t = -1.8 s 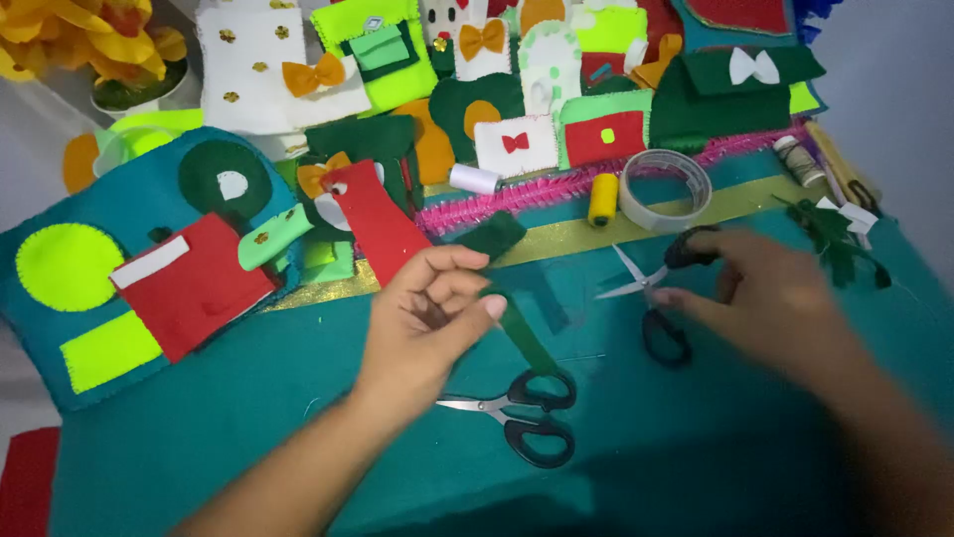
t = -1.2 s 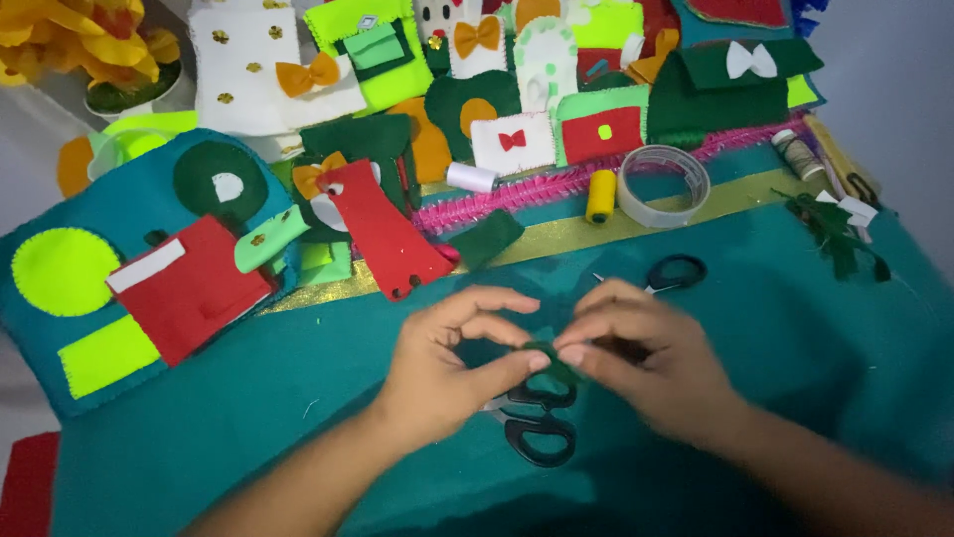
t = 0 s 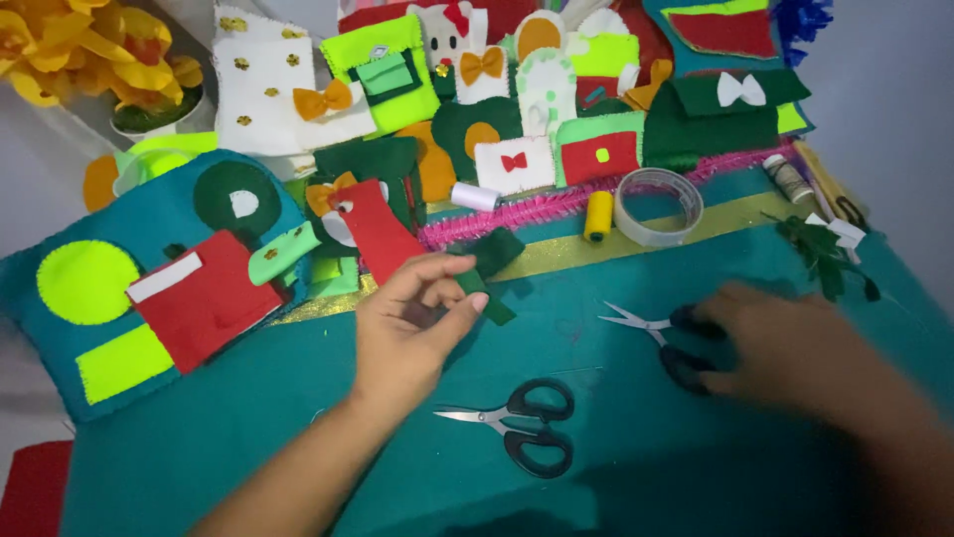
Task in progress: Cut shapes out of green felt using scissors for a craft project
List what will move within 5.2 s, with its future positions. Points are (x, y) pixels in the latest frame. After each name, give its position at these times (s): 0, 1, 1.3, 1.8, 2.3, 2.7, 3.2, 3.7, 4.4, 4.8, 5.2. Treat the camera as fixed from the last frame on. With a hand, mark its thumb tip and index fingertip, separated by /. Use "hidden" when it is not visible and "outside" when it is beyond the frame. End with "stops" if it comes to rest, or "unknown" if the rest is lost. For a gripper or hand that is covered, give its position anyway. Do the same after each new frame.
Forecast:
black-handled scissors: (668, 334) (582, 400) (581, 404) (580, 401) (577, 397) (579, 398) (582, 401) (580, 403) (576, 395) (580, 380) (594, 373)
dark green felt strip: (483, 295) (531, 360) (535, 363) (535, 360) (528, 366) (531, 332) (538, 338) (539, 346) (502, 318) (518, 327) (554, 312)
left hand: (481, 301)/(472, 260) (535, 363)/(519, 275) (544, 373)/(530, 282) (534, 357)/(519, 345) (530, 353)/(516, 362) (524, 342)/(525, 341) (524, 343)/(524, 340) (533, 350)/(533, 347) (508, 326)/(501, 295) (516, 339)/(511, 301) (562, 424)/(575, 428)
right hand: (707, 390)/(698, 321) (560, 454)/(574, 415) (552, 452)/(579, 421) (556, 449)/(579, 420) (554, 441)/(586, 426) (555, 443)/(583, 425) (564, 452)/(580, 431) (560, 447)/(575, 425) (556, 438)/(567, 424) (554, 426)/(572, 416) (564, 416)/(580, 404)

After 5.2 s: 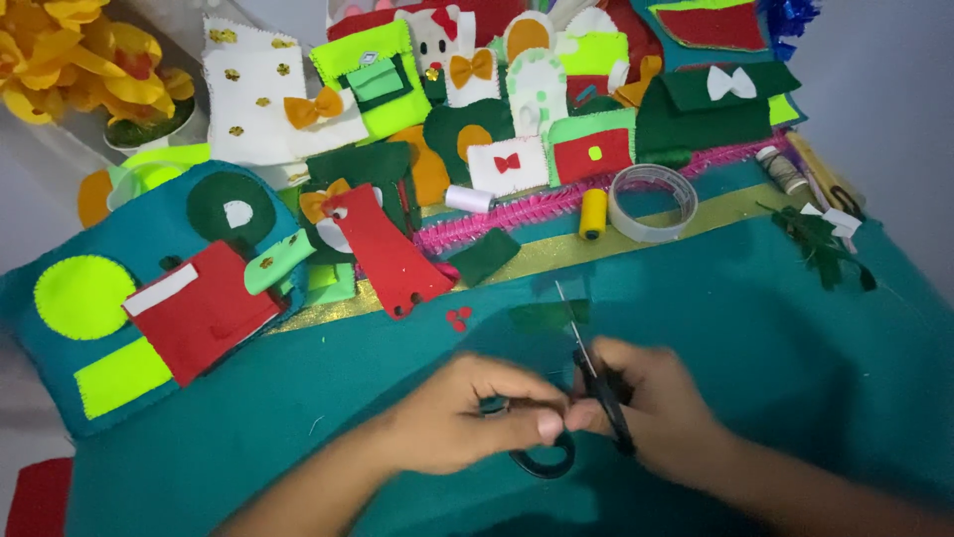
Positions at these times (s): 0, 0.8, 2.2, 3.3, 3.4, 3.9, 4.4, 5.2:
black-handled scissors: (592, 371) (570, 395) (564, 392) (565, 393) (565, 395) (566, 405) stops
dark green felt strip: (549, 312) (505, 321) (509, 293) (530, 300) (530, 300) (545, 319) (550, 316) (570, 329)
left hand: (560, 425)/(573, 428) (528, 346)/(509, 368) (521, 339)/(516, 345) (523, 346)/(521, 352) (521, 344)/(520, 353) (526, 361)/(522, 366) (526, 359)/(521, 362) (525, 358)/(525, 358)
right hand: (563, 416)/(579, 404) (543, 458)/(560, 420) (536, 434)/(566, 426) (537, 443)/(566, 430) (537, 447)/(566, 431) (542, 454)/(567, 434) (539, 447)/(570, 430) (542, 450)/(563, 434)

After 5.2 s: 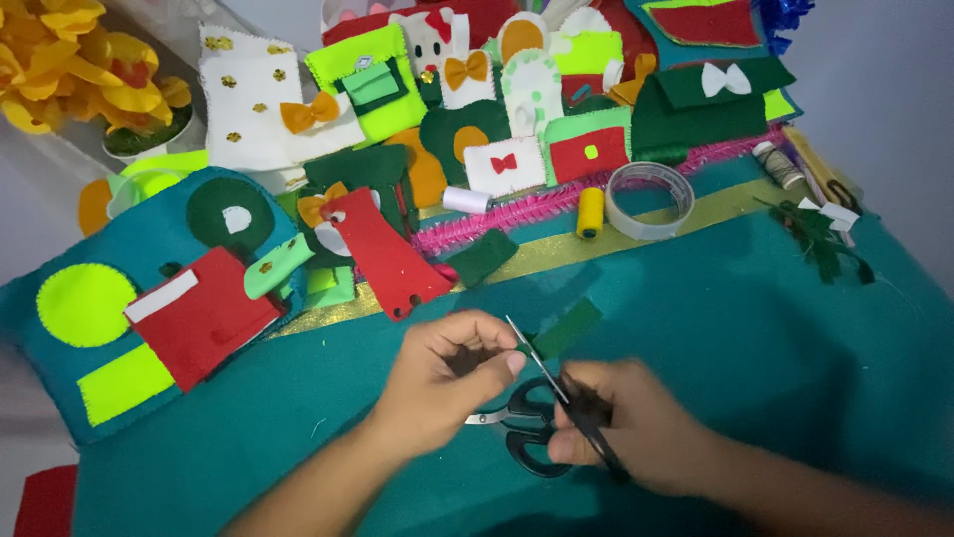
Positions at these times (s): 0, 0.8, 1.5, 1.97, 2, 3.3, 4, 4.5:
dark green felt strip: (563, 330) (554, 319) (580, 348) stops
left hand: (520, 359)/(520, 360) (520, 350)/(521, 348) (515, 344)/(515, 346) (520, 349)/(519, 345) (521, 348)/(519, 345) (508, 341)/(512, 339) (514, 348)/(514, 343) (515, 346)/(515, 341)

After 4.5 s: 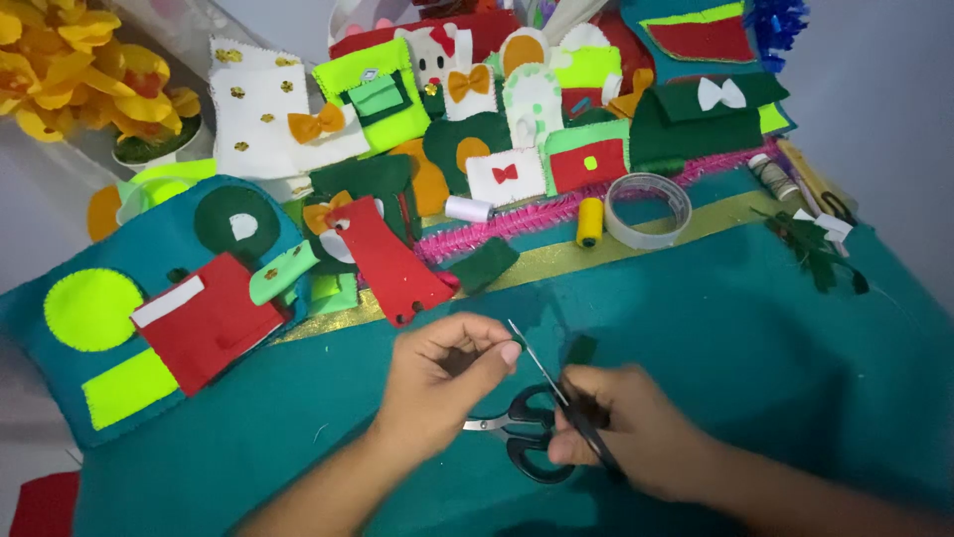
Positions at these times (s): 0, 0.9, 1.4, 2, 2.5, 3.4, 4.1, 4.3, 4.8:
right hand: (540, 449)/(563, 433) (535, 446)/(568, 431) (536, 446)/(567, 434) (535, 448)/(571, 436) (539, 455)/(564, 438) (535, 446)/(564, 431) (544, 434)/(568, 424) (540, 444)/(562, 431) (538, 448)/(590, 426)

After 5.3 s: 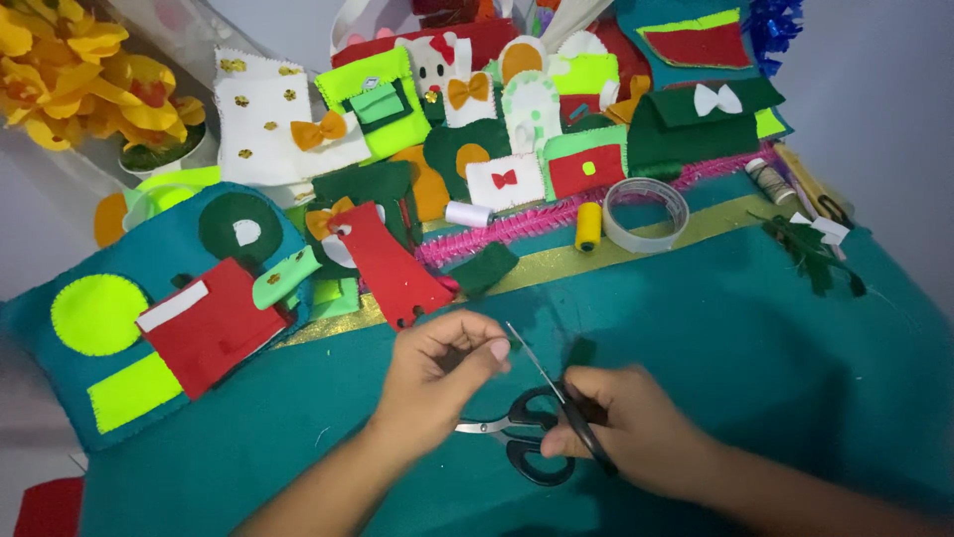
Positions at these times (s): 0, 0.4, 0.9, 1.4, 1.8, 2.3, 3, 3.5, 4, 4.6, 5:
black-handled scissors: (562, 398) (562, 400) (563, 401) (561, 400) (561, 401) (596, 386) (607, 350) (631, 301) (686, 295) (669, 297) (651, 298)
left hand: (505, 344)/(512, 350) (514, 355)/(514, 358) (517, 358)/(518, 356) (519, 358)/(516, 357) (514, 352)/(513, 352) (477, 326)/(487, 328) (468, 338)/(459, 342) (409, 259)/(410, 282) (471, 328)/(461, 328) (469, 331)/(459, 317) (460, 306)/(458, 312)
right hand: (537, 446)/(586, 430) (536, 447)/(582, 431) (538, 447)/(565, 438) (535, 447)/(563, 438) (535, 446)/(567, 437) (565, 420)/(587, 412) (597, 393)/(620, 371) (634, 366)/(656, 261) (713, 336)/(737, 275) (630, 312)/(626, 299) (542, 337)/(536, 333)

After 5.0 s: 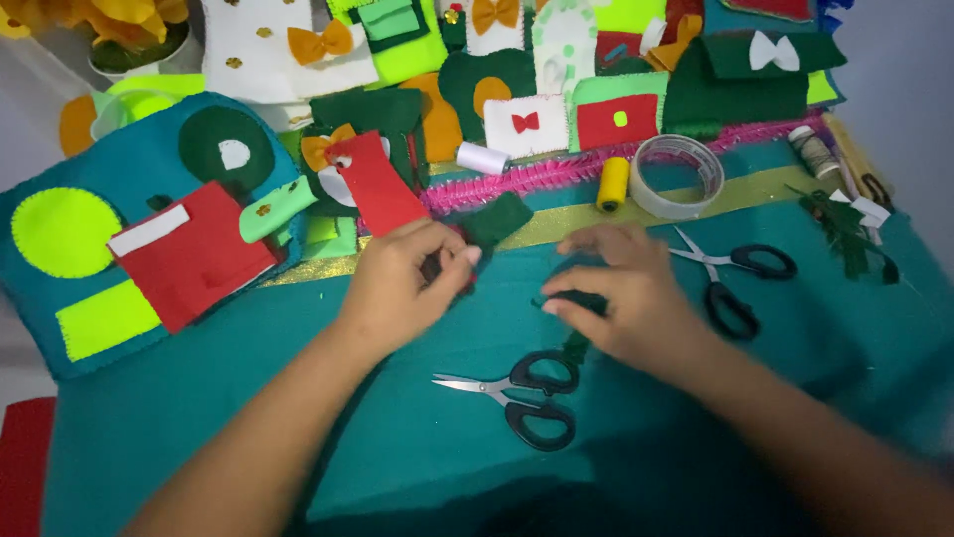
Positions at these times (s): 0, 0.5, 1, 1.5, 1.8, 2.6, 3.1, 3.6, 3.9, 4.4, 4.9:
dark green felt strip: (577, 342) (577, 342) (577, 342) (584, 318) (610, 304) (406, 182) (381, 165) (446, 198) (455, 211) (448, 215) (476, 236)
sewing needle with thread: (598, 342) (598, 342) (598, 342) hidden hidden (589, 327) (581, 321) (609, 271) (618, 278) stops
left hand: (471, 259)/(467, 265) (471, 250)/(469, 268) (487, 277)/(483, 273) (495, 281)/(500, 274) (530, 380)/(530, 367) (411, 215)/(369, 156) (427, 216)/(424, 193) (472, 248)/(475, 223) (475, 256)/(479, 225) (474, 260)/(453, 194) (493, 284)/(433, 218)
right hand: (556, 300)/(550, 295) (676, 231)/(670, 223) (662, 274)/(654, 259) (595, 347)/(578, 331) (627, 313)/(617, 295) (593, 331)/(594, 334) (589, 339)/(599, 341) (631, 261)/(631, 253) (742, 264)/(751, 257) (772, 315)/(787, 306) (717, 303)/(795, 203)

